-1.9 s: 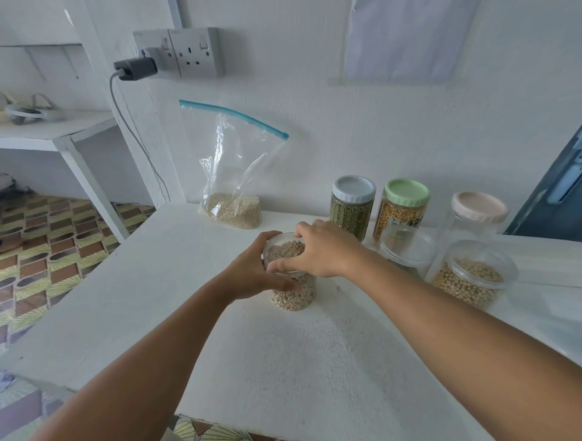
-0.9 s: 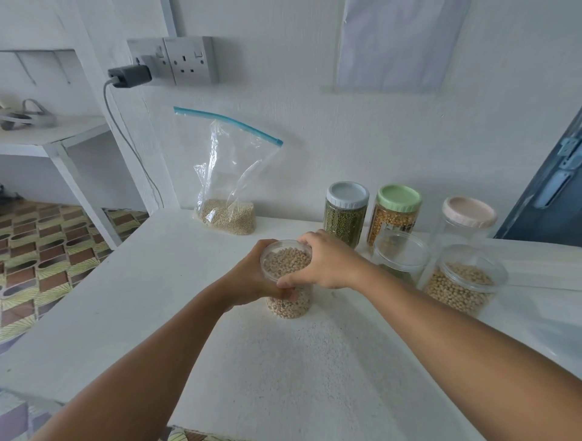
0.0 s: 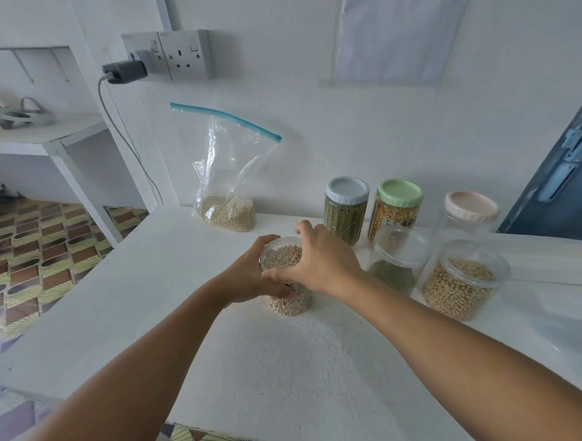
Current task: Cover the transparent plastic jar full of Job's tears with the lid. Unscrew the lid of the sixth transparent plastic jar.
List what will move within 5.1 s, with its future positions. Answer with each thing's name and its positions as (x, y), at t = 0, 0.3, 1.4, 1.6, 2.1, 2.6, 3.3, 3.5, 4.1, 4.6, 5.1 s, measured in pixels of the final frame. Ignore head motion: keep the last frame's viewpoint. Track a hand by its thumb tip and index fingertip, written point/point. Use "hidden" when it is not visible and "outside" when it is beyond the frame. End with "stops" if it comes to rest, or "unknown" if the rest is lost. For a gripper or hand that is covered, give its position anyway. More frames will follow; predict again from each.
clear jar of Job's tears: (288, 284) (288, 284) (289, 284) (298, 284) (344, 270) (346, 266) (352, 265) stops
clear plastic lid: (285, 256) (286, 257) (288, 257) (297, 258) (343, 247) (345, 243) (349, 239) stops
clear jar of soybeans: (462, 281) (462, 281) (462, 281) (462, 281) (462, 281) (462, 281) (452, 288) (450, 299) (410, 310) stops
empty clear plastic jar: (458, 233) (458, 233) (458, 233) (458, 233) (458, 233) (458, 233) (458, 233) (458, 233) (458, 233) (455, 246) (453, 249)
left hand: (287, 298)/(281, 240) (288, 297)/(282, 241) (289, 298)/(283, 245) (299, 298)/(292, 247) (353, 286)/(337, 238) (357, 283)/(328, 231) (427, 255)/(415, 247) (428, 256)/(416, 247) (429, 308)/(435, 259) (442, 316)/(442, 276) (441, 317)/(441, 276)
right hand: (266, 274)/(298, 226) (274, 282)/(289, 222) (274, 279)/(302, 238) (286, 277)/(310, 237) (387, 257)/(395, 242) (389, 259)/(396, 238) (452, 267)/(460, 245) (459, 275)/(463, 257) (441, 278)/(437, 255) (453, 221)/(472, 191) (467, 220)/(464, 207)

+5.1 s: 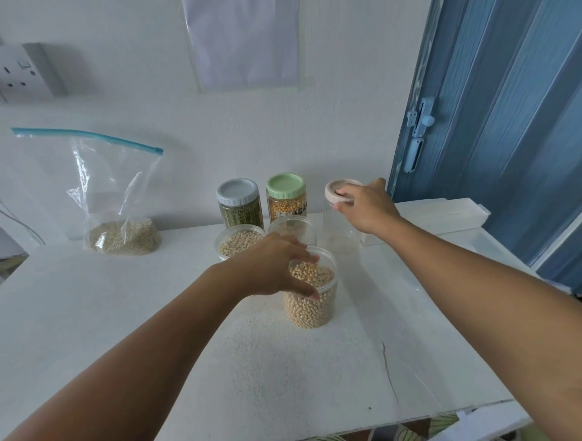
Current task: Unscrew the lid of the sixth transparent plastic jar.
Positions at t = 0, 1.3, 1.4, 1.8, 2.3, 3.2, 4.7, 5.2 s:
clear jar of soybeans: (310, 290) (330, 277) (334, 271) (337, 245) (345, 238) stops
empty clear plastic jar: (341, 227) (385, 300) (383, 301) (376, 296) (351, 291) (167, 316) (169, 311) (171, 311)
pink screw lid: (344, 190) (391, 256) (390, 258) (382, 254) (348, 253) (150, 276) (150, 271) (150, 270)
left hand: (318, 292)/(320, 255) (336, 278)/(343, 239) (347, 270)/(348, 234) (352, 243)/(350, 217) (329, 235)/(335, 209) (135, 314)/(138, 257) (157, 313)/(155, 256) (158, 314)/(156, 257)
right hand: (340, 201)/(338, 190) (390, 281)/(386, 253) (390, 283)/(385, 256) (384, 280)/(377, 254) (349, 284)/(370, 224) (139, 316)/(155, 261) (122, 299)/(131, 241) (96, 297)/(143, 244)

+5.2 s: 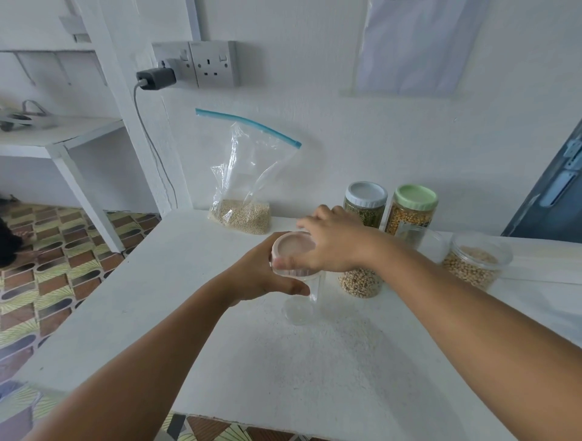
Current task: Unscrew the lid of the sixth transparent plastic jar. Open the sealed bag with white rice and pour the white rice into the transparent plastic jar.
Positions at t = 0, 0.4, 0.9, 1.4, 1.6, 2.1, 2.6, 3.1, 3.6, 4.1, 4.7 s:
empty clear plastic jar: (301, 292) (301, 292) (300, 282) (300, 280) (304, 279) (306, 277) stops
pink screw lid: (296, 251) (294, 245) (357, 259) (360, 321) stops
left hand: (306, 292)/(304, 240) (307, 291)/(306, 240) (307, 290)/(301, 241) (310, 291)/(304, 241) (314, 290)/(306, 241) (312, 293)/(308, 241) (263, 229)/(274, 192) (277, 145)/(277, 127) (280, 137)/(278, 129) (268, 145)/(268, 143) (260, 152)/(261, 149)
right hand: (275, 264)/(295, 226) (297, 273)/(274, 224) (349, 289)/(364, 235) (356, 348)/(372, 306) (358, 347)/(375, 307) (299, 271)/(318, 226) (311, 191)/(316, 188) (298, 157)/(303, 146) (288, 152)/(288, 151) (287, 154)/(290, 157) (277, 163)/(276, 150)

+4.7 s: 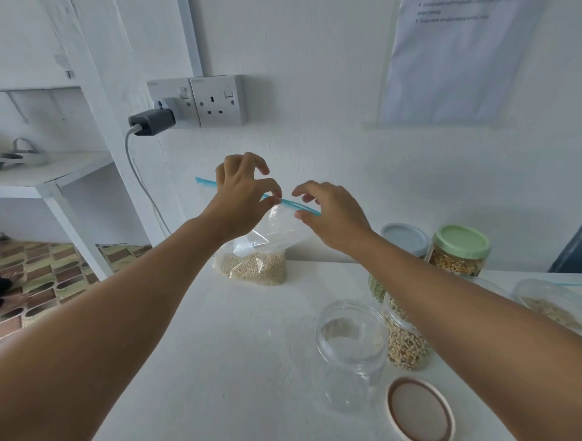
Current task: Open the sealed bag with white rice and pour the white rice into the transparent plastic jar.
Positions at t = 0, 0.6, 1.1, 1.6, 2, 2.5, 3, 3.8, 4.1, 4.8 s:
zip bag of white rice: (261, 235) (255, 241) (255, 241) (255, 237) (241, 243) (253, 243) (238, 263) (239, 269) stops
left hand: (277, 199)/(277, 195) (255, 204)/(254, 198) (239, 201)/(239, 195) (237, 263)/(236, 259) (233, 279)/(237, 274) (226, 260)/(222, 262) (234, 186)/(231, 197) (254, 209)/(253, 210) (207, 218)/(230, 220) (194, 217)/(214, 203)
right hand: (298, 211)/(296, 195) (300, 220)/(280, 227) (279, 221)/(264, 225) (275, 207)/(257, 207) (263, 192)/(240, 195) (246, 185)/(234, 178) (251, 195)/(253, 170) (263, 210)/(249, 211) (289, 209)/(269, 203) (307, 210)/(284, 210)

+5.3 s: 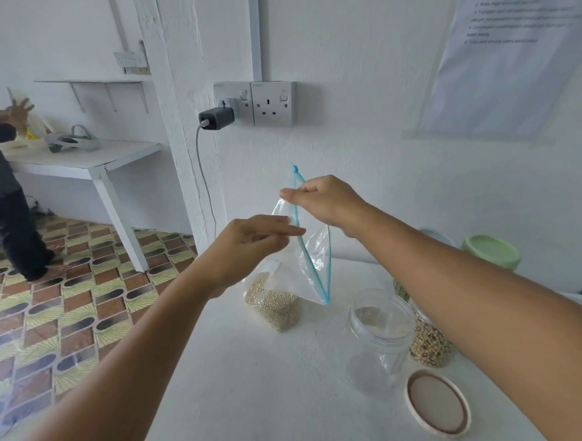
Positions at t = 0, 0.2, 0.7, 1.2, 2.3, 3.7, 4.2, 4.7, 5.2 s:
zip bag of white rice: (287, 259) (285, 259) (292, 259) (298, 258) (282, 253) (275, 247) stops
left hand: (284, 239)/(303, 230) (249, 242)/(266, 240) (262, 278)/(265, 273) (259, 281)/(261, 274) (216, 267)/(221, 257) (209, 251)/(217, 240) (196, 234)/(186, 228) (190, 233)/(178, 228) (198, 230)/(188, 226)
right hand: (283, 187)/(302, 208) (293, 201)/(298, 211) (303, 202)/(298, 200) (327, 204)/(307, 206) (332, 202)/(310, 198) (332, 201)/(312, 197) (336, 200)/(316, 196) (338, 202)/(317, 199) (346, 211)/(326, 206)

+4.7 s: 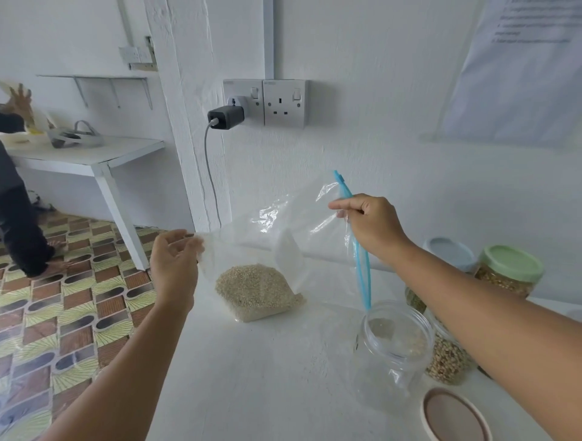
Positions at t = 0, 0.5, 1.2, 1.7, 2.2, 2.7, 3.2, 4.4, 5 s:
zip bag of white rice: (285, 255) (287, 258) (291, 258) (292, 257) (298, 266) (301, 271) (275, 249) (296, 235) (298, 230)
left hand: (196, 236)/(184, 231) (205, 234)/(194, 230) (221, 238)/(196, 231) (205, 239)/(188, 236) (250, 294)/(254, 290) (250, 274)/(256, 276) (236, 268)/(243, 269) (243, 236)/(236, 228) (238, 214)/(231, 204)
right hand: (353, 208)/(331, 205) (361, 217)/(340, 212) (365, 218)/(343, 212) (366, 216)/(345, 209) (363, 226)/(342, 219) (356, 245)/(341, 240) (318, 198)/(302, 192) (375, 206)/(371, 175) (388, 207)/(386, 179)

